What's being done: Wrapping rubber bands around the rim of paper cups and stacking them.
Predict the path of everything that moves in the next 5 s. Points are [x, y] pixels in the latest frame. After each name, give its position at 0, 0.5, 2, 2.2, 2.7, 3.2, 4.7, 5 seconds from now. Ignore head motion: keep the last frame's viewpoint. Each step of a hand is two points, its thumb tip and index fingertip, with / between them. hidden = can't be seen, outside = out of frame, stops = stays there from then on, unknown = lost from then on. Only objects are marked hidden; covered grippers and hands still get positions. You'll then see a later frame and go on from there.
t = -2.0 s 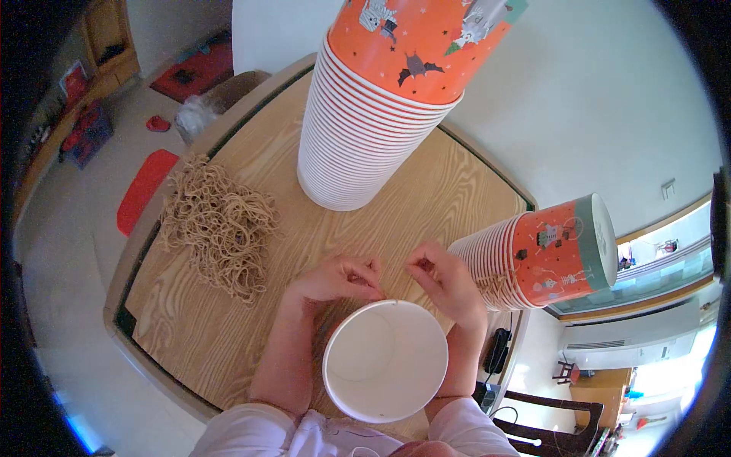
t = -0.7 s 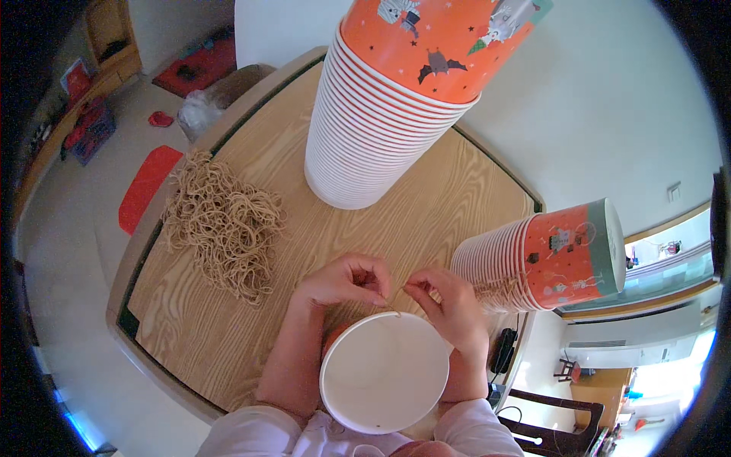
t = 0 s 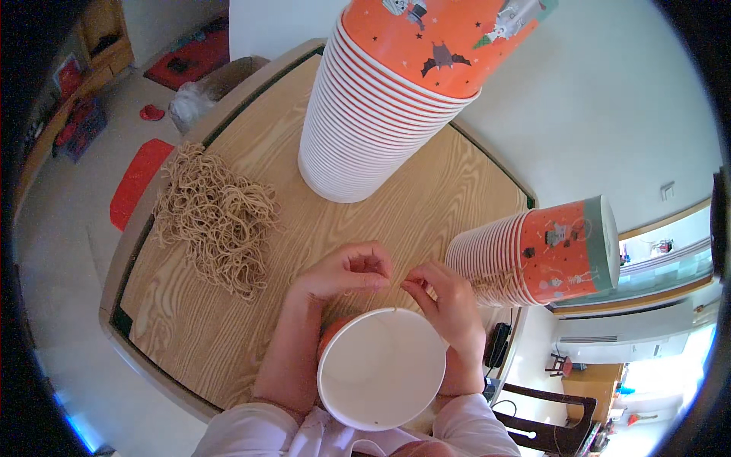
piece of tan twine: [395, 287] [403, 298] [400, 286] [400, 285] [394, 289] [395, 289] [406, 287] [411, 286]
left hand: [384, 285]/[382, 281] [390, 307]/[404, 300] [394, 288]/[400, 282] [393, 276]/[395, 272] [382, 269]/[386, 260] [389, 286]/[391, 278] [397, 289]/[402, 279] [400, 281]/[403, 276]

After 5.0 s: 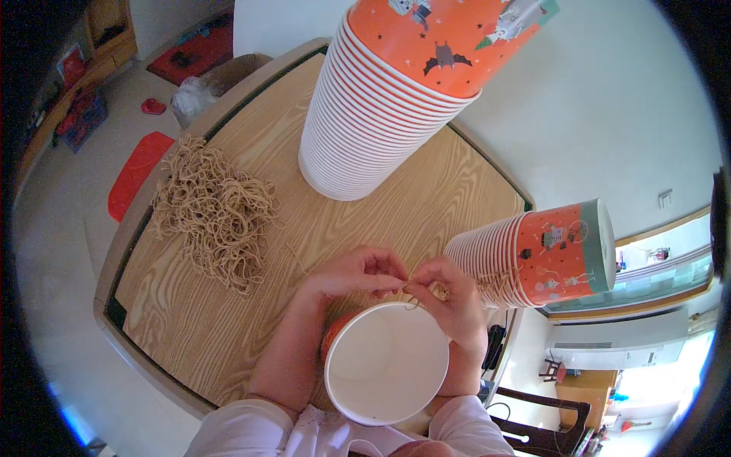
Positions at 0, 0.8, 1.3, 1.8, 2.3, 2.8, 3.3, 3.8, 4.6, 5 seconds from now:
orange paper bucket with white interior: [386, 363] [387, 362] [387, 363] [387, 363] [388, 363] [386, 363] [386, 362] [387, 362] [387, 373] [387, 378]
piece of tan twine: [408, 284] [404, 275] [402, 281] [407, 276] [407, 276] [398, 268] [406, 267] [406, 288] [410, 314] [412, 326]
left hand: [397, 279]/[400, 274] [398, 282]/[406, 266] [396, 280]/[399, 272] [394, 270]/[396, 269] [392, 262]/[394, 263] [394, 267]/[396, 265] [397, 264]/[399, 263] [391, 262]/[392, 260] [383, 255]/[381, 253] [378, 253]/[377, 252]
right hand: [411, 291]/[417, 280] [411, 283]/[409, 278] [410, 287]/[407, 282] [417, 284]/[416, 280] [418, 283]/[417, 279] [401, 273]/[396, 261] [405, 268]/[407, 254] [406, 283]/[406, 277] [413, 318]/[412, 310] [413, 329]/[409, 325]

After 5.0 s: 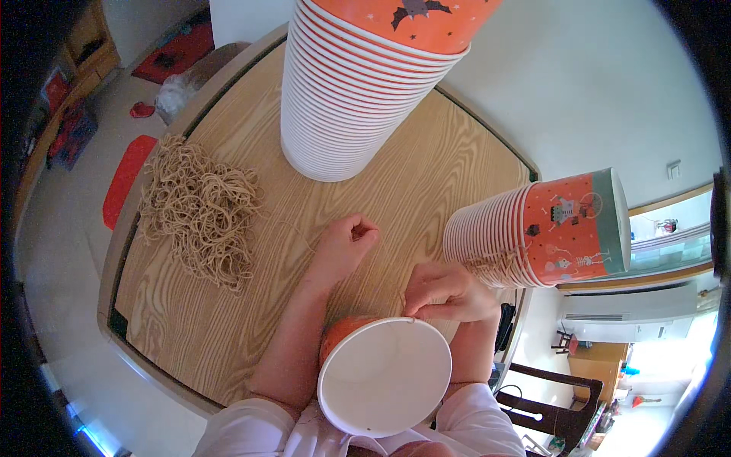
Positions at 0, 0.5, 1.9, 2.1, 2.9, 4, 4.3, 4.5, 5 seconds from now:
orange paper bucket with white interior: [384, 376] [385, 377] [389, 331] [362, 386] stops
piece of tan twine: [411, 315] [410, 314] [346, 344] [381, 398] [379, 329] [398, 381] [373, 397] [374, 397] [306, 413]
left hand: [374, 235]/[373, 233] [373, 234]/[370, 232] [202, 312]/[221, 279] [231, 382]/[235, 347] [310, 341]/[304, 323] [392, 378]/[381, 379] [361, 374]/[352, 390] [363, 367]/[360, 376] [350, 359]/[334, 344]
right hand: [413, 318]/[408, 314] [418, 316]/[415, 309] [440, 366]/[435, 351] [422, 410]/[415, 394] [485, 401]/[488, 401] [455, 402]/[455, 404] [456, 402]/[455, 404] [458, 404]/[456, 406] [484, 404]/[481, 405]

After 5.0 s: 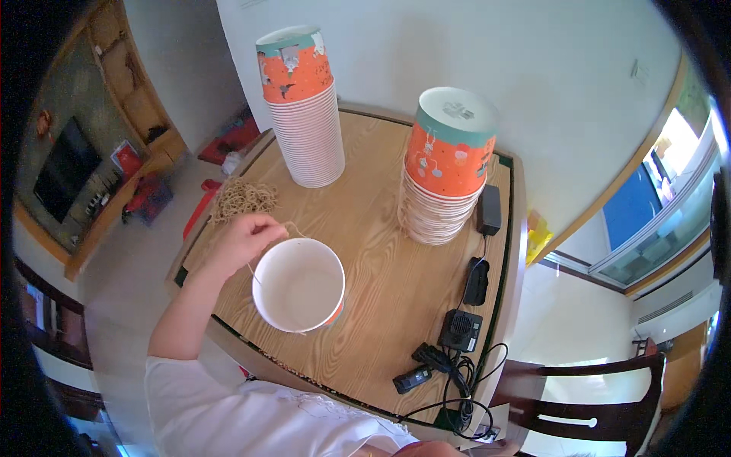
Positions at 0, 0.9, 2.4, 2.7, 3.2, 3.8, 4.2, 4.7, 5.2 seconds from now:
orange paper bucket with white interior: [299, 286] [299, 286] [299, 286] [308, 240] [299, 232] stops
piece of tan twine: [258, 279] [271, 236] [308, 211] [271, 231] [284, 244] [289, 246] [329, 214] [333, 209] [328, 201]
left hand: [281, 232]/[281, 234] [304, 189]/[305, 188] [308, 208]/[310, 196] [296, 196]/[295, 187] [316, 216]/[313, 214] [322, 218]/[318, 217] [323, 217]/[321, 215] [324, 214]/[323, 212] [323, 204]/[322, 207]
right hand: [532, 421]/[529, 423] [347, 206]/[346, 182] [326, 209]/[327, 195] [342, 225]/[347, 210] [354, 213]/[356, 207] [350, 216]/[351, 210] [348, 217]/[350, 211] [349, 219]/[345, 207] [335, 206]/[337, 196]

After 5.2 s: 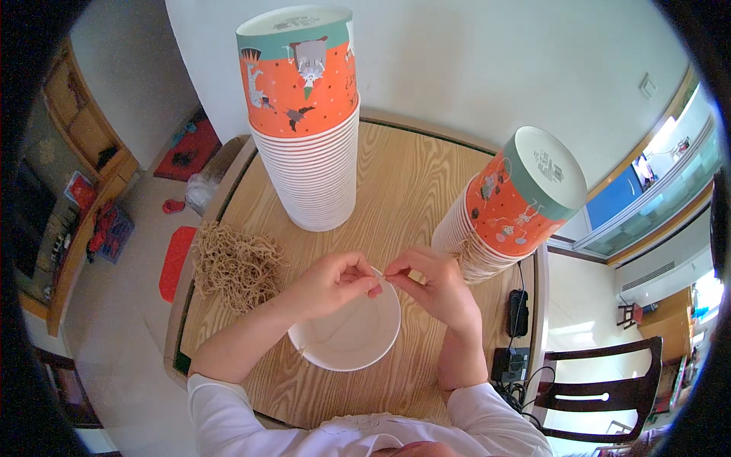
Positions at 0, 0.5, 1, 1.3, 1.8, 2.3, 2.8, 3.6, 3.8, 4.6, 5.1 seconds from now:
orange paper bucket with white interior: [345, 319] [345, 319] [345, 319] [345, 319] [345, 319] [344, 329] [392, 352] [386, 344] [387, 345] [378, 346] [373, 344]
piece of tan twine: [382, 278] [380, 276] [380, 276] [381, 276] [380, 274] [372, 270] [385, 291] [376, 287] [372, 290] [380, 297] [373, 293]
left hand: [374, 282]/[372, 284] [375, 281]/[372, 277] [367, 287]/[365, 283] [369, 286]/[366, 283] [372, 284]/[365, 280] [356, 279]/[353, 271] [386, 292]/[388, 292] [374, 295]/[379, 287] [361, 301]/[360, 288] [379, 298]/[393, 288] [367, 287]/[375, 286]
right hand: [393, 283]/[395, 271] [393, 281]/[394, 273] [398, 274]/[400, 269] [395, 282]/[393, 274] [393, 278]/[386, 268] [398, 270]/[395, 265] [396, 277]/[392, 271] [383, 279]/[378, 272] [383, 282]/[380, 276] [387, 274]/[385, 269] [393, 269]/[391, 262]

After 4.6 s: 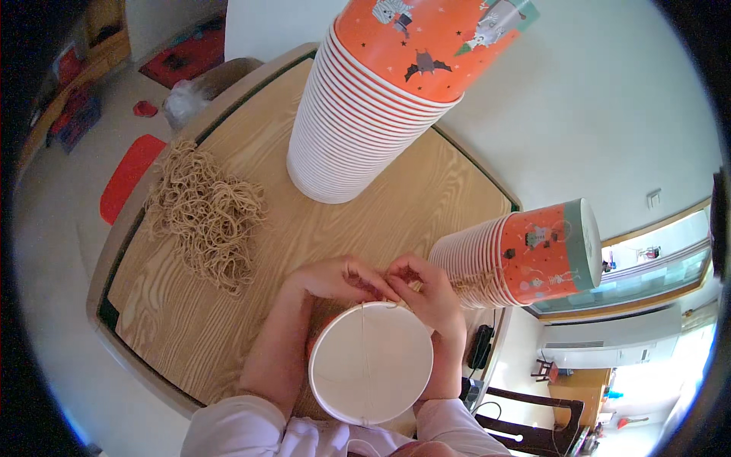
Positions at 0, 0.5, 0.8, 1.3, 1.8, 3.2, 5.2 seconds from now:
piece of tan twine: [377, 304] [378, 301] [374, 299] [386, 300] [385, 291] [386, 303] [383, 304]
left hand: [374, 304]/[395, 299] [377, 294]/[388, 296] [369, 295]/[382, 292] [384, 301]/[381, 299] [373, 274]/[379, 281] [385, 290]/[387, 285] [379, 300]/[386, 290]
right hand: [391, 280]/[391, 274] [402, 278]/[403, 270] [395, 282]/[394, 277] [396, 296]/[397, 289] [396, 295]/[398, 285] [397, 295]/[402, 283] [403, 299]/[405, 290]

